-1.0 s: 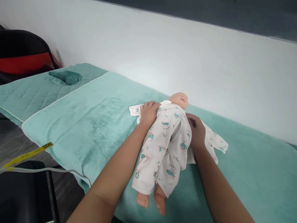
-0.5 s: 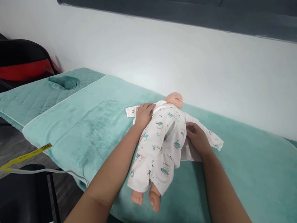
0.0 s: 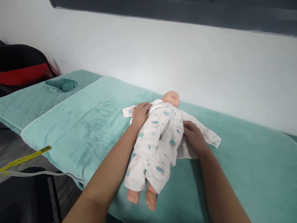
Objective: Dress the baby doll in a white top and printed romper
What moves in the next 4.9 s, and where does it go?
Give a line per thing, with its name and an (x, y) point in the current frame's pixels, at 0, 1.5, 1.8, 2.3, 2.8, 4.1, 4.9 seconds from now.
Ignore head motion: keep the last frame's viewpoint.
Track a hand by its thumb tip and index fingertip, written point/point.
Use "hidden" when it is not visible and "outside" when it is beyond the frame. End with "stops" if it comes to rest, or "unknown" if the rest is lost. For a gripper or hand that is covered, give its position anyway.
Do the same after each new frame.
printed baby romper pants: (157, 142) (159, 143) (159, 143) (160, 144) (160, 145) (154, 147) (155, 151)
left hand: (148, 111)/(153, 106) (147, 111)/(152, 106) (150, 109)/(153, 107) (152, 108)/(153, 108) (151, 110)/(152, 111) (134, 139)/(141, 137) (135, 138)/(140, 137)
right hand: (179, 128)/(180, 127) (182, 112)/(182, 114) (179, 108)/(177, 112) (178, 108)/(176, 111) (176, 106)/(176, 111) (142, 196)/(138, 203) (161, 203)/(161, 193)

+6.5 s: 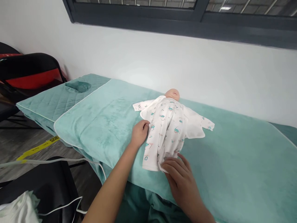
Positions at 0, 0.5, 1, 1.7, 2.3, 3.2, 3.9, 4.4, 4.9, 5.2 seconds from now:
left hand: (146, 125)/(150, 125) (146, 125)/(150, 125) (147, 126)/(151, 125) (152, 128)/(154, 128) (152, 130)/(155, 125) (152, 128)/(155, 124) (149, 128)/(151, 125) stops
right hand: (168, 170)/(161, 169) (161, 170)/(157, 165) (168, 164)/(165, 160) (182, 138)/(180, 136) (170, 138)/(167, 130) (169, 138)/(167, 132) (172, 139)/(169, 135) (173, 138)/(170, 134) (178, 138)/(174, 139) (186, 144)/(178, 143)

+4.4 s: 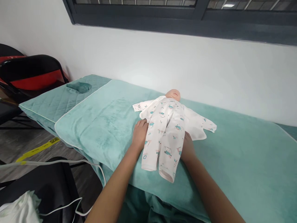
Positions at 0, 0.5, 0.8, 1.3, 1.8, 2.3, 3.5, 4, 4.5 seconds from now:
white printed baby top: (187, 116) (187, 116) (187, 116) (188, 119) (178, 113) (174, 115) (165, 115) stops
printed baby romper pants: (165, 136) (164, 136) (164, 136) (162, 141) stops
left hand: (149, 128)/(150, 126) (149, 128)/(150, 127) (148, 129)/(150, 128) (145, 127)/(149, 130) (140, 129)/(145, 126) (143, 118)/(142, 115) (136, 104)/(136, 106) (151, 120)/(149, 120) (156, 124)/(156, 121)
right hand: (173, 139)/(171, 136) (178, 140)/(175, 141) (186, 146)/(178, 145) (201, 135)/(204, 134) (173, 124)/(174, 126) (173, 138)/(174, 133) (158, 103)/(158, 102) (159, 104)/(163, 98) (169, 97)/(169, 96)

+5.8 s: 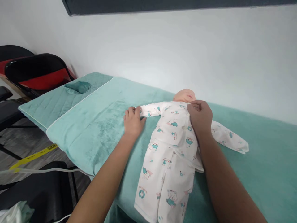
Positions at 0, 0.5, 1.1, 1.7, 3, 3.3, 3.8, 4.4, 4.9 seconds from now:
left hand: (143, 118)/(139, 108) (130, 110)/(136, 105) (162, 102)/(168, 100) (188, 102)/(187, 105) (189, 100)/(188, 102) (189, 101)/(188, 102) (189, 100)/(187, 102) (189, 104)/(189, 101) (185, 105)/(187, 99)
right hand: (190, 107)/(191, 105) (189, 108)/(190, 106) (187, 111)/(190, 110) (193, 102)/(190, 104) (191, 102)/(190, 103) (190, 103)/(189, 103) (189, 104)/(187, 103) (185, 109)/(186, 105) (187, 105)/(188, 103)

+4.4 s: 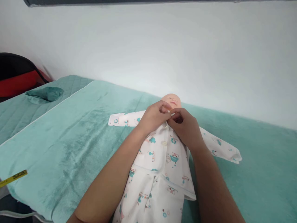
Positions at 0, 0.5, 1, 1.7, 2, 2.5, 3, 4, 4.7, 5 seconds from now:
left hand: (172, 115)/(172, 111) (168, 117)/(170, 108) (168, 115)/(170, 109) (168, 111)/(170, 110) (167, 119)/(166, 123) (167, 125)/(166, 128) (169, 123)/(168, 125) (169, 123)/(168, 124) (170, 124)/(168, 124) (166, 126)/(168, 123)
right hand: (169, 120)/(169, 115) (170, 116)/(172, 113) (170, 116)/(172, 113) (171, 116)/(170, 114) (173, 120)/(176, 122) (172, 132)/(175, 135) (173, 133)/(179, 142) (172, 121)/(173, 133) (166, 130)/(170, 128) (166, 130)/(170, 127)

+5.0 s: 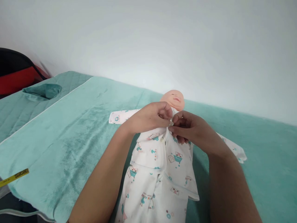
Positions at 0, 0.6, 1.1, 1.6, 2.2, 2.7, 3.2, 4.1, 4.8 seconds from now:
left hand: (170, 124)/(172, 121) (174, 122)/(171, 119) (164, 133)/(164, 133) (161, 146)/(161, 146) (160, 144)/(159, 142) (164, 148)/(162, 147) (166, 147)/(163, 146) (165, 147)/(162, 147) (167, 150)/(164, 147)
right hand: (169, 128)/(174, 126) (174, 123)/(174, 126) (167, 130)/(179, 140) (168, 155)/(166, 150) (167, 151)/(170, 158) (168, 147)/(170, 154) (170, 146)/(172, 152) (163, 152)/(168, 148) (164, 149)/(170, 147)

